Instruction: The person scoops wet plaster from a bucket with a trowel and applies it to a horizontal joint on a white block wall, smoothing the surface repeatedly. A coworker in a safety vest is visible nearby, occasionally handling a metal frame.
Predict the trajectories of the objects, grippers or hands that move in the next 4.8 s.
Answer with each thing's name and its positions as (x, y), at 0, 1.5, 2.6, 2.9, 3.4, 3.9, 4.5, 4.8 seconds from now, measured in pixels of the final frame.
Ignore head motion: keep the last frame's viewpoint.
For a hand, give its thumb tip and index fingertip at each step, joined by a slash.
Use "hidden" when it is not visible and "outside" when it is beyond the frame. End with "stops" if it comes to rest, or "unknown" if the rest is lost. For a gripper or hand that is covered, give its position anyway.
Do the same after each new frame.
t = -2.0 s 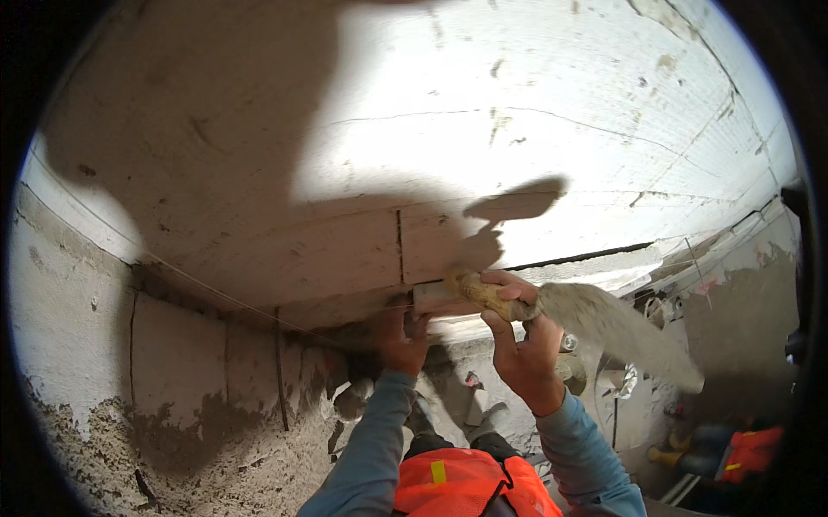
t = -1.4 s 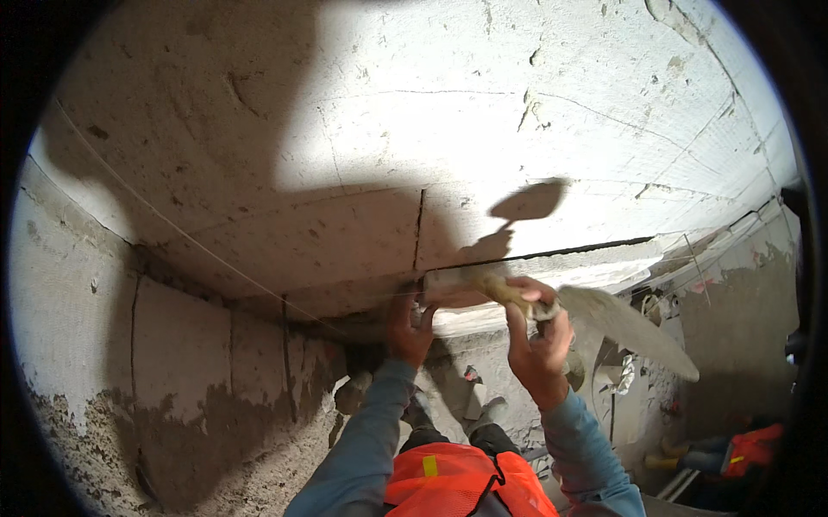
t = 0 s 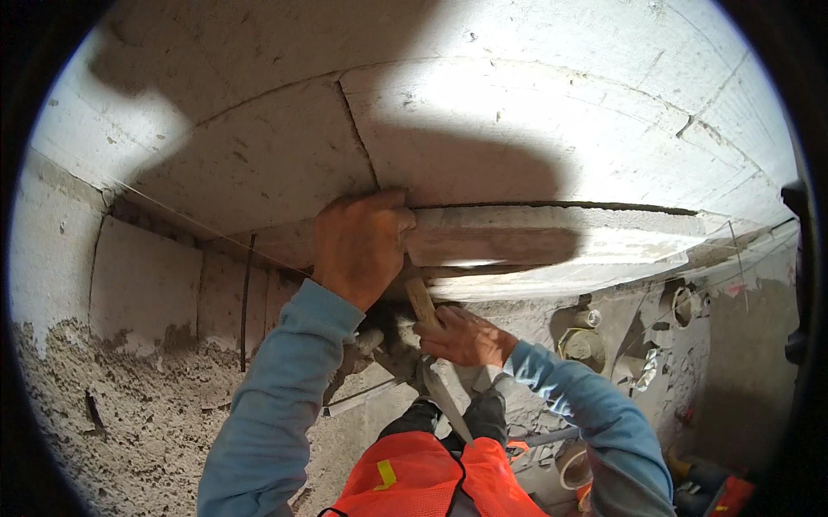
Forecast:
pointed steel trowel with wooden handle: (437, 377) (647, 342) (754, 281) (757, 289) (756, 264) (653, 389) (548, 458) (595, 376)
left hand: (397, 232)/(405, 226) (585, 240)/(628, 225) (602, 252)/(632, 229) unknown
right hand: (443, 352)/(427, 342) (644, 308)/(639, 301) (738, 243)/(733, 244) (735, 237)/(732, 238) (727, 234)/(725, 233) (619, 416)/(626, 420) (524, 474)/(522, 475) (580, 393)/(580, 396)

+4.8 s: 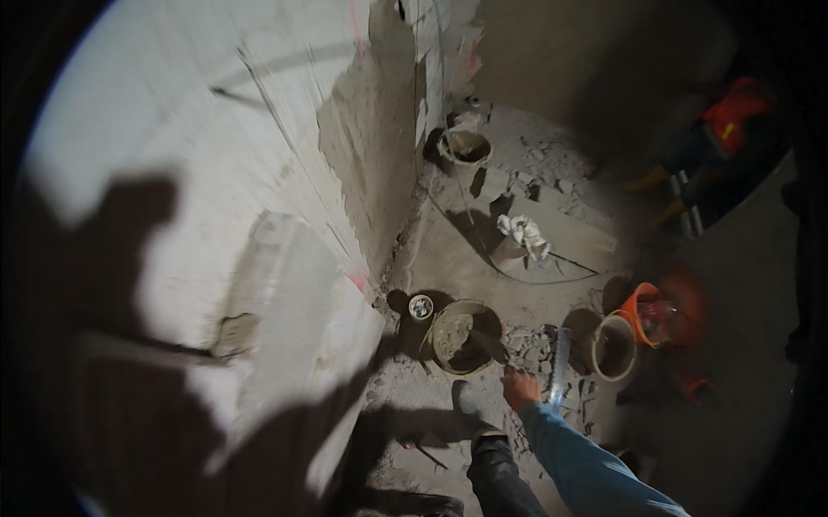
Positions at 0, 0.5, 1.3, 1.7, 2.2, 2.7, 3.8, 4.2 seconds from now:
pointed steel trowel with wooden handle: (493, 349) (459, 350) (489, 345) hidden (52, 358) (68, 394) (81, 402) (58, 356)
right hand: (505, 382)/(511, 377) (465, 362)/(471, 370) (570, 348)/(571, 355) unknown

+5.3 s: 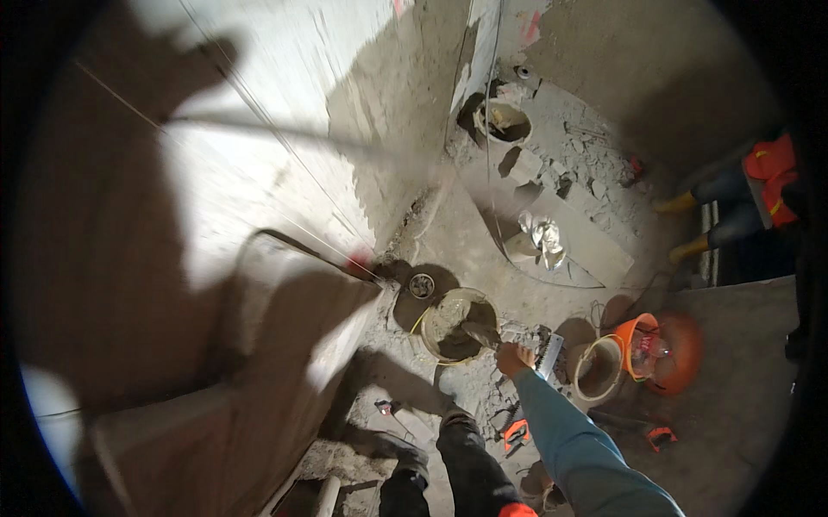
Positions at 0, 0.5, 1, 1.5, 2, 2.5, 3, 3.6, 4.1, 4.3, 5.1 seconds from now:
pointed steel trowel with wooden handle: (485, 336) (458, 329) (469, 360) (116, 465) (110, 408) (92, 433) (97, 481) (107, 475) (97, 482) (101, 483) (115, 470)
right hand: (498, 356)/(504, 352) (460, 338)/(463, 349) (494, 393)/(497, 402) outside (160, 426)/(121, 405) (128, 462)/(96, 435) (131, 507)/(98, 492) (144, 509)/(112, 497) (120, 508)/(98, 494) (123, 506)/(99, 492) (141, 488)/(118, 483)

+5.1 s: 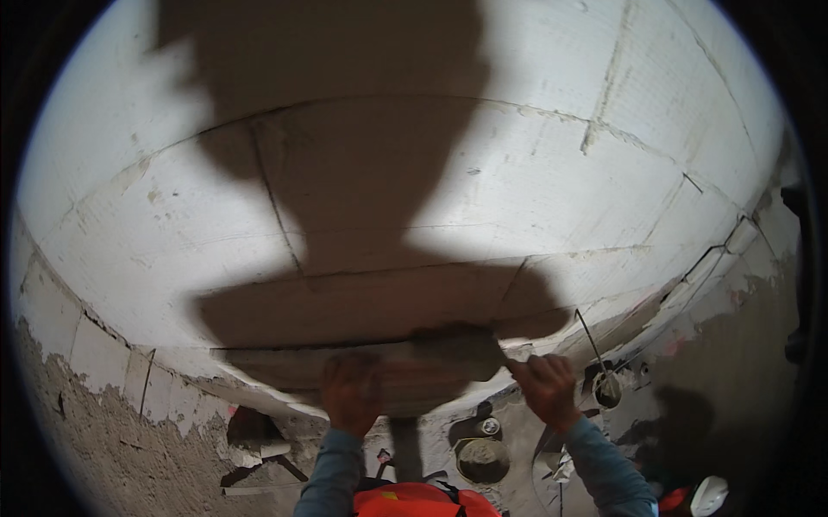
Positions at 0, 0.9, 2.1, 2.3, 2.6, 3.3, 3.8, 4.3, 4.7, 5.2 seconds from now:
pointed steel trowel with wooden handle: (474, 349) (496, 340) (535, 352) (517, 371) (512, 375) (409, 392) (400, 385) (417, 408) (373, 392) (438, 359)
left hand: (377, 376)/(380, 361) (371, 378)/(375, 361) (370, 376)/(372, 361) (366, 375)/(364, 358) (347, 382)/(348, 362) (313, 394)/(315, 366) stops
right hand: (524, 374)/(515, 364) (534, 372)/(535, 362) (556, 390)/(559, 378) (540, 420)/(543, 408) (536, 419)/(532, 425) (406, 460)/(419, 448) (377, 425)/(384, 425) (417, 471)/(419, 472) (392, 456)/(400, 452) (482, 410)/(476, 389)

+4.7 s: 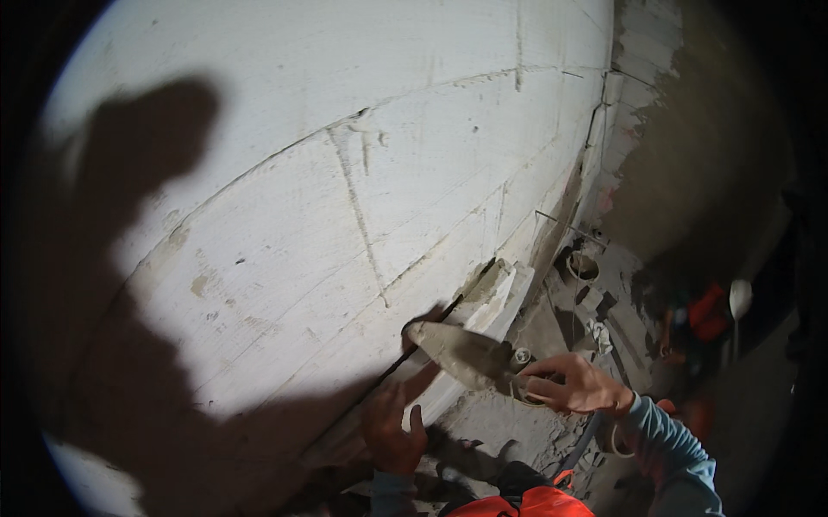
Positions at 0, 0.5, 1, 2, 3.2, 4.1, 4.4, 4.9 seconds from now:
pointed steel trowel with wooden handle: (471, 358) (487, 302) (554, 376) (539, 382) (458, 316) (449, 340) (477, 302) (480, 285)
left hand: (416, 410)/(403, 386) (415, 411)/(401, 387) (445, 428)/(434, 414) (494, 515)/(474, 496) (391, 428)/(375, 417) (393, 426)/(370, 413) stops
right hand: (529, 384)/(528, 380) (545, 311)/(531, 299) (568, 406)/(568, 401) (543, 393)/(543, 403) (511, 313)/(500, 298) (503, 343)/(493, 333) (521, 308)/(515, 296) (533, 287)/(521, 274)

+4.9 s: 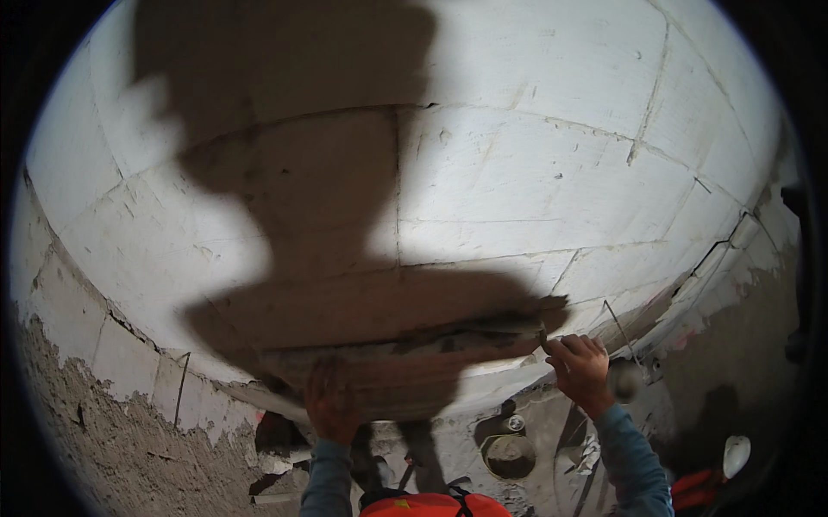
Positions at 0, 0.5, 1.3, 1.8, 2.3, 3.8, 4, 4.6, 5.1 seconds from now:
pointed steel trowel with wooden handle: (507, 328) (491, 334) (489, 330) (492, 323) (484, 340) (515, 332) (508, 334) (514, 329) (503, 333)
right hand: (550, 362)/(547, 343) (519, 365)/(516, 350) (527, 353)/(527, 340) (528, 358)/(527, 344) (531, 344)/(531, 344) (548, 356)/(547, 349) (534, 368)/(534, 360) (551, 356)/(552, 347) (530, 357)/(529, 349)

